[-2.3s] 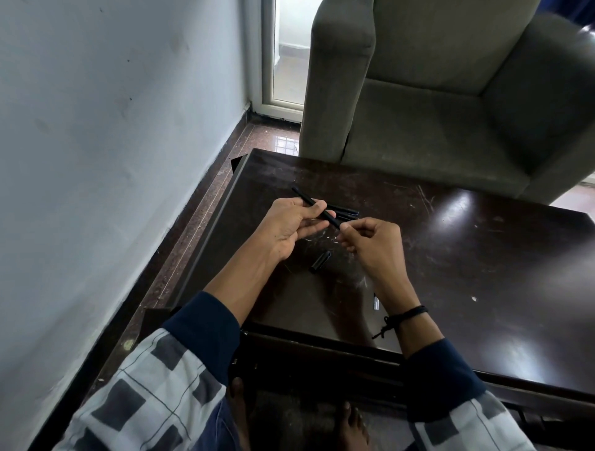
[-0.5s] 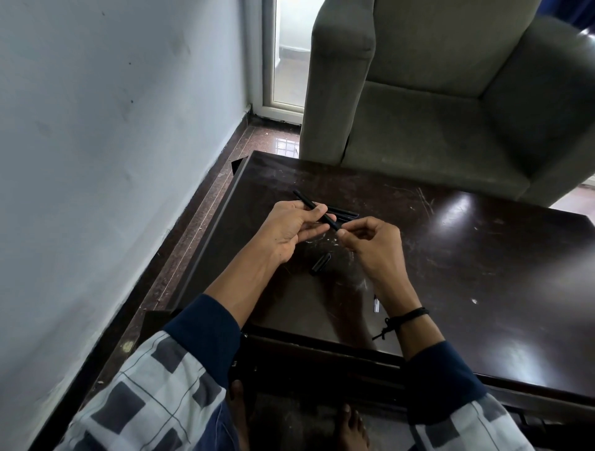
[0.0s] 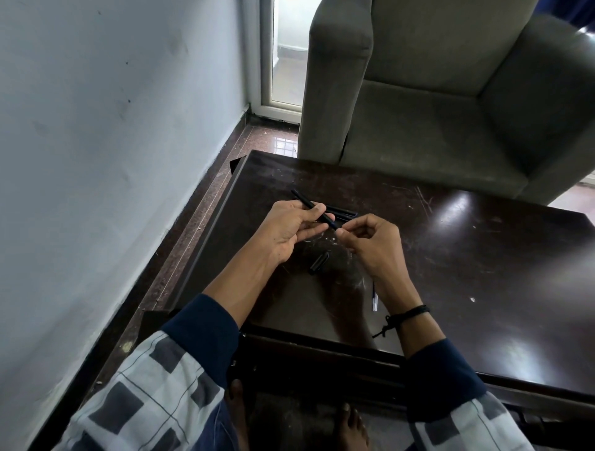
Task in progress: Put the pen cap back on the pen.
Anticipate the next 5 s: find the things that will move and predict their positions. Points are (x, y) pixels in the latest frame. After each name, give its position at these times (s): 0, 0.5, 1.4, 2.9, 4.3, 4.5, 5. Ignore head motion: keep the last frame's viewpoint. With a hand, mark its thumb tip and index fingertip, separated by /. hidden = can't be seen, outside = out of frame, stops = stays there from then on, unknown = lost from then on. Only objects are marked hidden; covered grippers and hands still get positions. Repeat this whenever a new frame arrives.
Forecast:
black pen barrel: (311, 206) (310, 205) (309, 206) (306, 203) (291, 195) stops
black and blue pen tip section: (336, 227) (334, 226) (333, 225) (337, 230) (331, 263) (330, 262) (335, 275)
left hand: (322, 211)/(326, 210) (322, 209)/(325, 210) (322, 209)/(325, 210) (319, 208)/(322, 209) (303, 198)/(306, 197) stops
right hand: (337, 230)/(343, 229) (336, 228)/(343, 224) (335, 224)/(343, 220) (334, 236)/(338, 226) (334, 266)/(336, 259) (332, 265)/(336, 258) (331, 231)/(341, 211)

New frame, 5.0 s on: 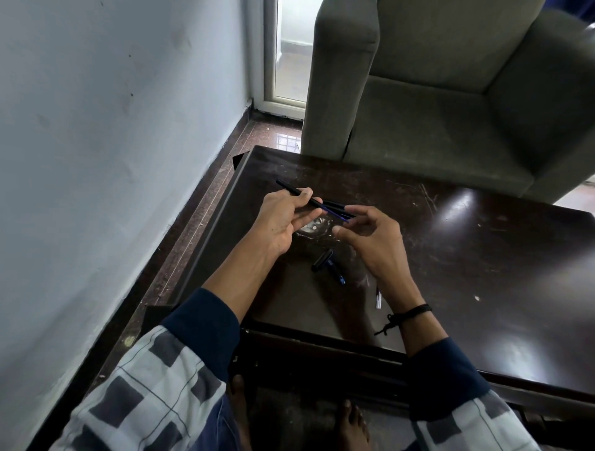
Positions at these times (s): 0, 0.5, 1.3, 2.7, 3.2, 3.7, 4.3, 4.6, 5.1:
black pen barrel: (298, 193) (295, 192) (294, 191) (294, 191) (282, 184) (271, 179) (258, 172) (258, 172) (293, 182)
blue ink refill: (334, 213) (337, 214) (406, 283) (385, 279) (387, 283) stops
blue ink refill: hidden hidden hidden hidden (270, 254) (270, 254) (270, 254) (287, 243) (325, 208)
left hand: (310, 195)/(312, 195) (308, 194)/(310, 195) (306, 194)/(308, 196) (307, 193)/(308, 196) (296, 185)/(296, 186) (284, 177)/(286, 179) (269, 170)/(271, 172) (268, 169)/(271, 172) (304, 182)/(307, 184)
right hand: (335, 228)/(345, 208) (357, 227)/(355, 225) (427, 265)/(416, 266) (400, 261)/(389, 255) (405, 255)/(393, 251) (366, 249)/(356, 248) (278, 275)/(256, 256) (277, 271)/(261, 264) (331, 213)/(327, 209)

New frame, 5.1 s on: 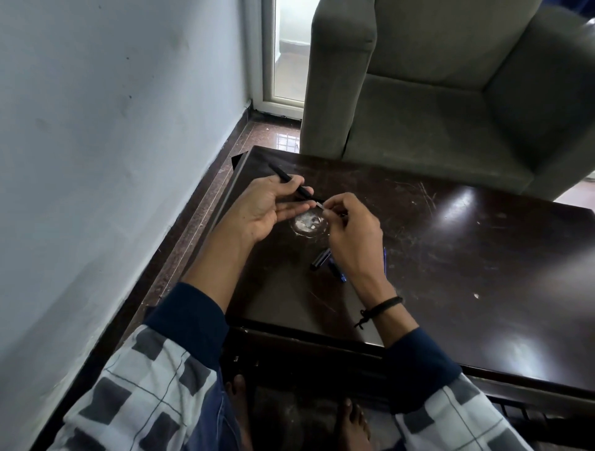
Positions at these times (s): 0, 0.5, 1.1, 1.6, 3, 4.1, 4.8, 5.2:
black pen barrel: (290, 181) (305, 189) (288, 185) (284, 185) (286, 187) (302, 196) stops
black and blue pen tip section: (337, 272) (337, 272) (337, 272) (337, 272) (335, 227) (327, 217) stops
left hand: (301, 181)/(304, 183) (316, 194)/(319, 195) (300, 186)/(301, 186) (295, 185)/(296, 186) (296, 188)/(298, 188) (315, 200)/(318, 199) stops
right hand: (329, 212)/(325, 208) (327, 212)/(328, 211) (333, 218)/(322, 220) (337, 215)/(333, 208) (336, 234)/(332, 223) (332, 222)/(329, 214) (330, 223)/(331, 212) (330, 224)/(335, 215)

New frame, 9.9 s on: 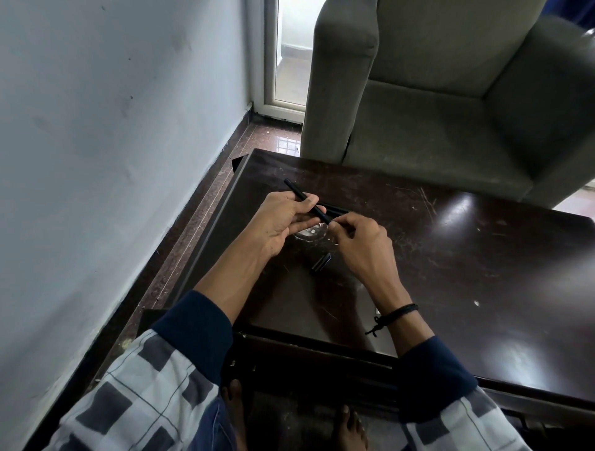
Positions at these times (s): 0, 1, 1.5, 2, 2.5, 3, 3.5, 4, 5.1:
black pen barrel: (302, 196) (301, 196) (304, 198) (302, 195) (301, 192) (301, 193) (299, 191) (287, 187) (294, 191)
black pen cap: (322, 262) (322, 262) (322, 262) (322, 262) (322, 262) (322, 262) (322, 262) (322, 262) (333, 231)
left hand: (314, 201)/(318, 201) (314, 201)/(317, 201) (317, 203)/(320, 203) (314, 201)/(318, 200) (312, 196)/(316, 195) (314, 197)/(317, 197) (310, 195)/(314, 195) (299, 189)/(302, 188) (306, 195)/(309, 195)
right hand: (334, 222)/(332, 222) (332, 224)/(332, 224) (336, 226)/(334, 231) (331, 225)/(332, 235) (327, 225)/(332, 231) (332, 222)/(332, 230) (325, 230)/(331, 237) (333, 261)/(343, 257) (332, 236)/(338, 229)

